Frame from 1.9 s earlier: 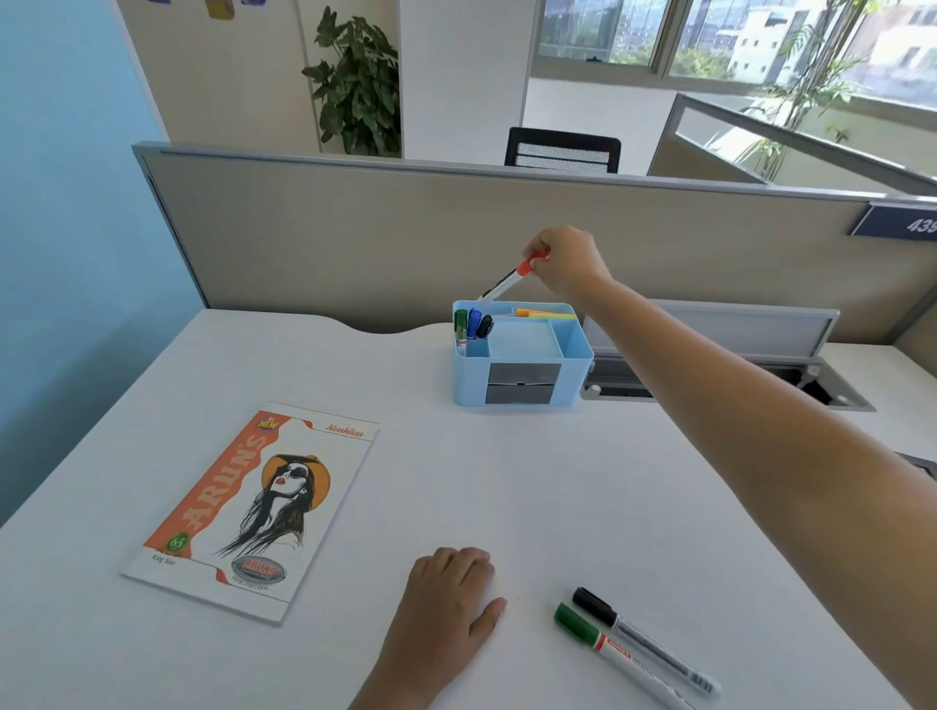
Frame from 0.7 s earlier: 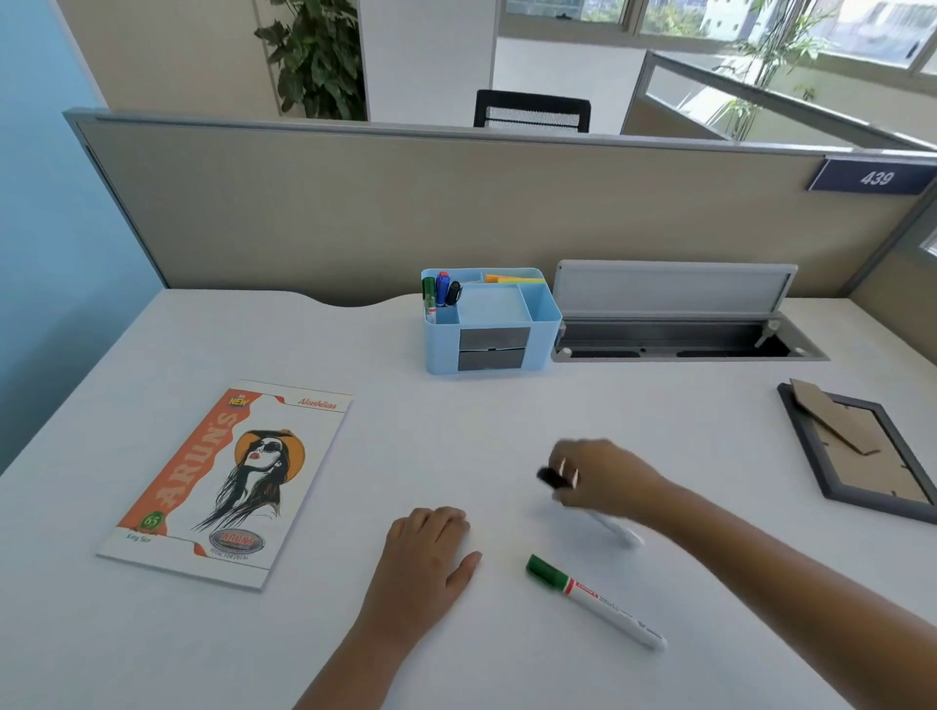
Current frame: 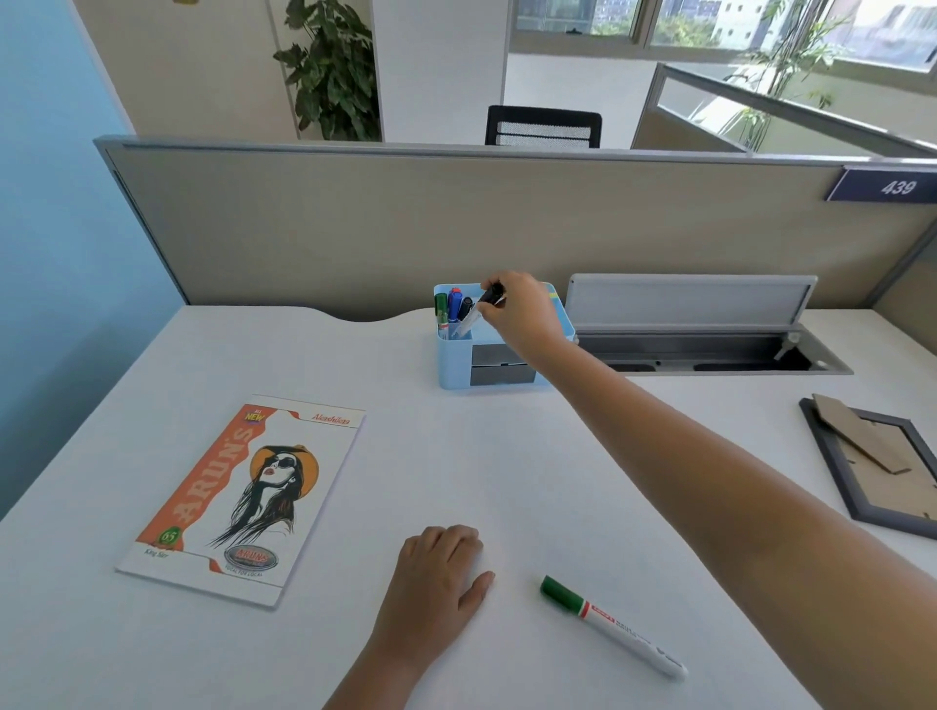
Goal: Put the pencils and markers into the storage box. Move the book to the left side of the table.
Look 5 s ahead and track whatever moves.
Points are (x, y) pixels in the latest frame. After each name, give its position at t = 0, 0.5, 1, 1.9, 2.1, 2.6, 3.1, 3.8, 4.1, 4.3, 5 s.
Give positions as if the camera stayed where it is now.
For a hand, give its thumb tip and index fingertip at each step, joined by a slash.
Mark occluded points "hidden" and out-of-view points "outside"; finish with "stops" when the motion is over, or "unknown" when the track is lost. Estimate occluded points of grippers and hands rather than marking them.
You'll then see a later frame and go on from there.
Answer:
black-capped white marker: (477, 312) (467, 330) stops
green-capped white marker: (612, 627) (612, 627) (563, 533) (462, 312) (448, 323) stops
orange and white notebook: (246, 496) (246, 496) (246, 496) (246, 496) (246, 496) (246, 496) (246, 496) (308, 492) (473, 480) (494, 483) (527, 523)
left hand: (487, 575)/(480, 555) (488, 576)/(480, 554) (490, 577)/(482, 554) (488, 578)/(481, 556) (488, 578)/(481, 556) (487, 576)/(481, 554) (388, 545)/(369, 489) (322, 486)/(315, 438) (386, 557)/(366, 490) (467, 530)/(442, 460) (417, 535)/(380, 494)
right hand: (481, 301)/(484, 287) (534, 549)/(530, 515) (528, 525)/(522, 495) (470, 307)/(476, 267) (468, 361)/(480, 310) (555, 532)/(561, 488) (578, 552)/(563, 504) (565, 544)/(561, 512) (507, 555)/(512, 516) (549, 525)/(502, 495) (596, 541)/(561, 487)

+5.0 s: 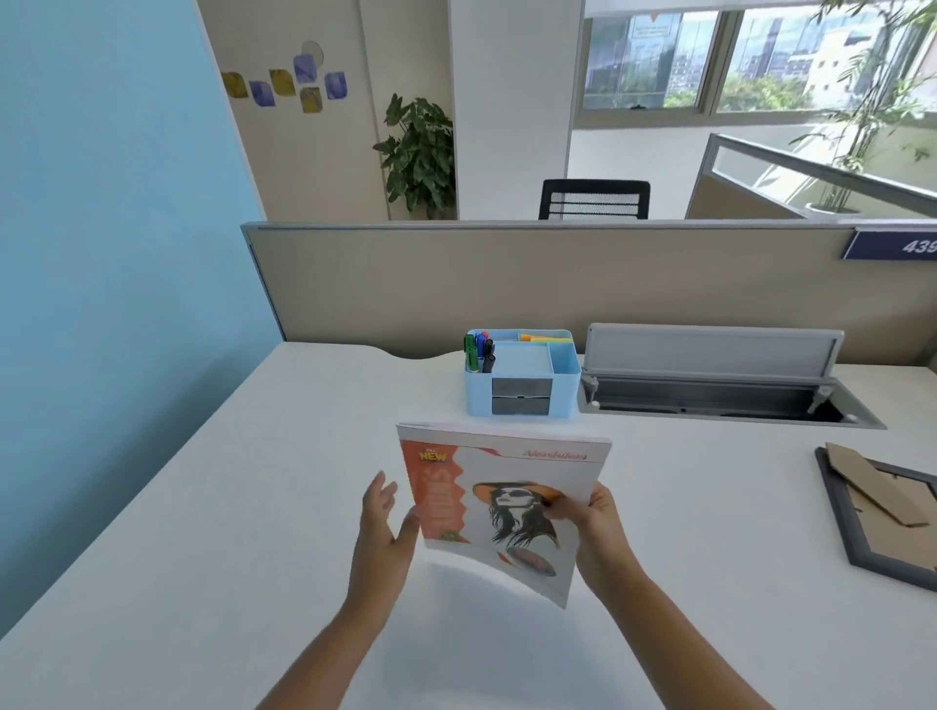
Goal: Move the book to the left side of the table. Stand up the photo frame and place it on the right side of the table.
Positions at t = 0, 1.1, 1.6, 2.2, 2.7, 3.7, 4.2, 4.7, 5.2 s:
orange and white notebook: (501, 505) (366, 425) (320, 414) (322, 395) stops
dark wooden photo frame: (887, 511) (887, 511) (887, 511) (887, 511) (887, 511) (887, 511) (893, 521) (893, 520) (901, 525)
left hand: (419, 507)/(397, 475) (294, 452)/(295, 439) (251, 433)/(252, 421) (286, 451)/(298, 431) (468, 561)/(478, 536) (725, 584)/(692, 533) (699, 557)/(663, 544) (696, 560)/(661, 550) (865, 572)/(834, 471)
right hand: (548, 519)/(526, 476) (395, 437)/(393, 410) (339, 409)/(343, 397) (360, 434)/(370, 424) (480, 518)/(465, 501) (867, 549)/(860, 516) (882, 511)/(907, 482) (897, 499)/(900, 470) (877, 492)/(842, 455)

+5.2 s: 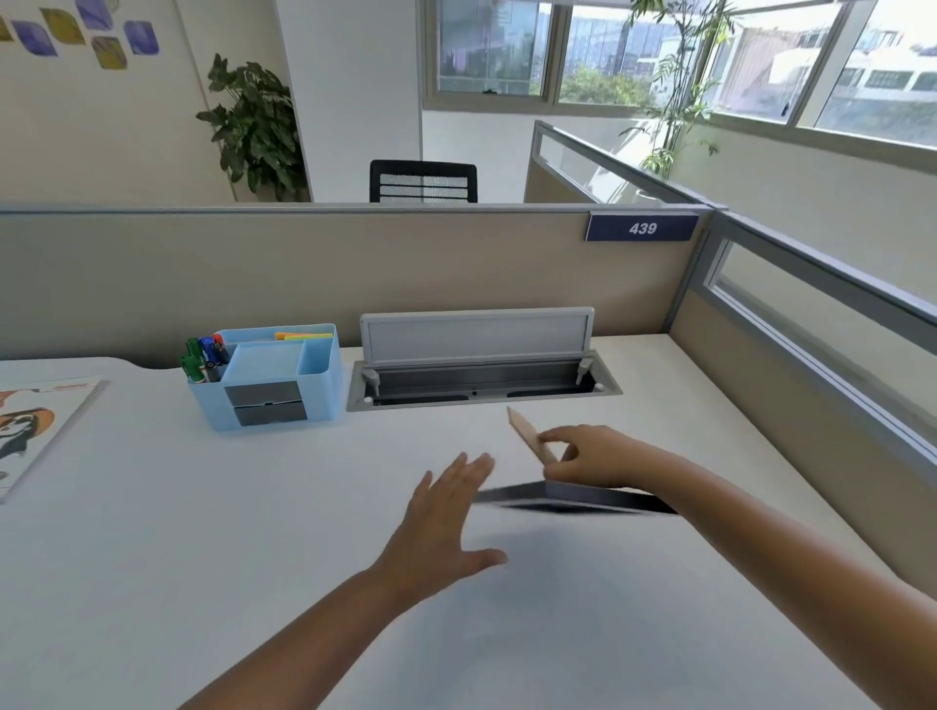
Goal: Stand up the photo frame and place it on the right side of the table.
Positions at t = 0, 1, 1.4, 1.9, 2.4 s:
dark wooden photo frame: (578, 493) (548, 480) (599, 421) (655, 398) (672, 406)
left hand: (517, 553)/(500, 457) (536, 485)/(542, 473) (543, 437)/(548, 432) (621, 447)/(608, 408) (643, 461)/(622, 424)
right hand: (542, 470)/(533, 434) (584, 462)/(575, 440) (640, 406)/(622, 395) (693, 363)/(674, 363) (704, 363)/(689, 375)

